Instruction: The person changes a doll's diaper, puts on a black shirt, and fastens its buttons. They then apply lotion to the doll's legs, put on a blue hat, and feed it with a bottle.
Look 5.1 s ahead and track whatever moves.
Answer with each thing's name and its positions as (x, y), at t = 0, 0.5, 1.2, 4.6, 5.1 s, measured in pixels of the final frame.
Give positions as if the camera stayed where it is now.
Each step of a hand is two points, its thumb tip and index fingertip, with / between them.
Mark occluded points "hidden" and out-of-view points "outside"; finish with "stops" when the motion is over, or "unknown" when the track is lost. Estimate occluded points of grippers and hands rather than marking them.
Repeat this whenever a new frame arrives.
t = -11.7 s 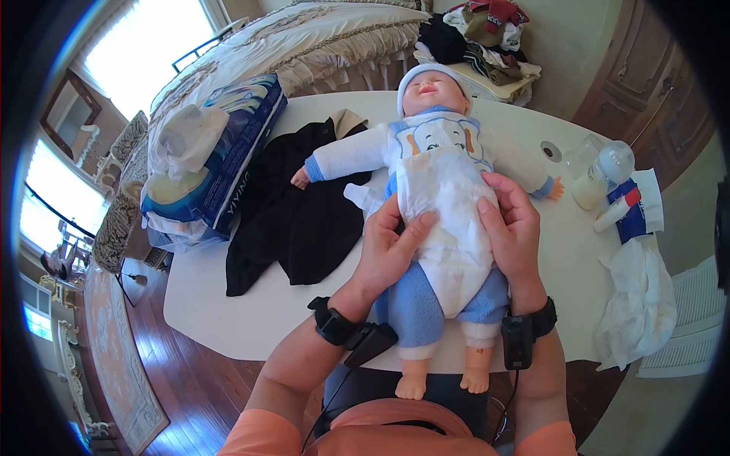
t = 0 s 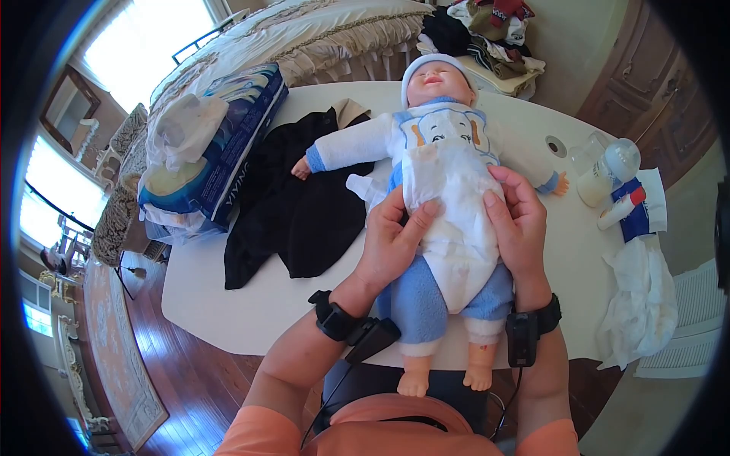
left hand: (434, 205)/(439, 189) (434, 205)/(439, 190) (413, 185)/(433, 179) (431, 202)/(434, 186) (424, 197)/(434, 187)

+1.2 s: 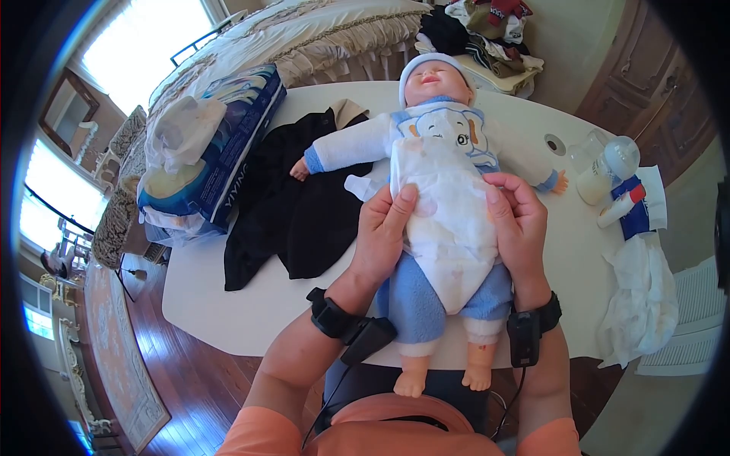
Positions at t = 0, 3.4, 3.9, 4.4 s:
left hand: (411, 185)/(431, 178) (429, 202)/(432, 186) (422, 197)/(432, 187) (422, 196)/(432, 187)

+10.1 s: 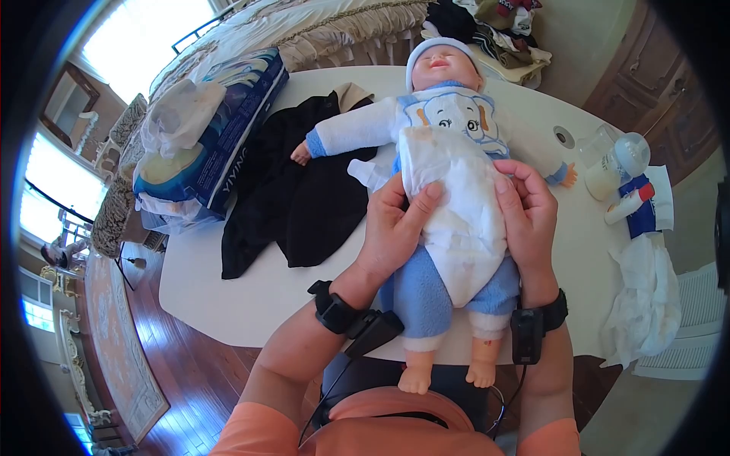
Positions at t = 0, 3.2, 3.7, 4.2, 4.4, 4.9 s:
white disposable diaper: (460, 207) (459, 208) (460, 207) (457, 205) (469, 216) (489, 216)
left hand: (439, 188)/(444, 174) (438, 187)/(444, 175) (438, 187)/(444, 175) (425, 179)/(438, 166) (455, 209)/(462, 184) (471, 239)/(478, 215)
right hand: (500, 181)/(496, 167) (500, 181)/(495, 168) (500, 180)/(496, 168) (504, 178)/(503, 159) (500, 181)/(504, 149) (533, 200)/(519, 174)

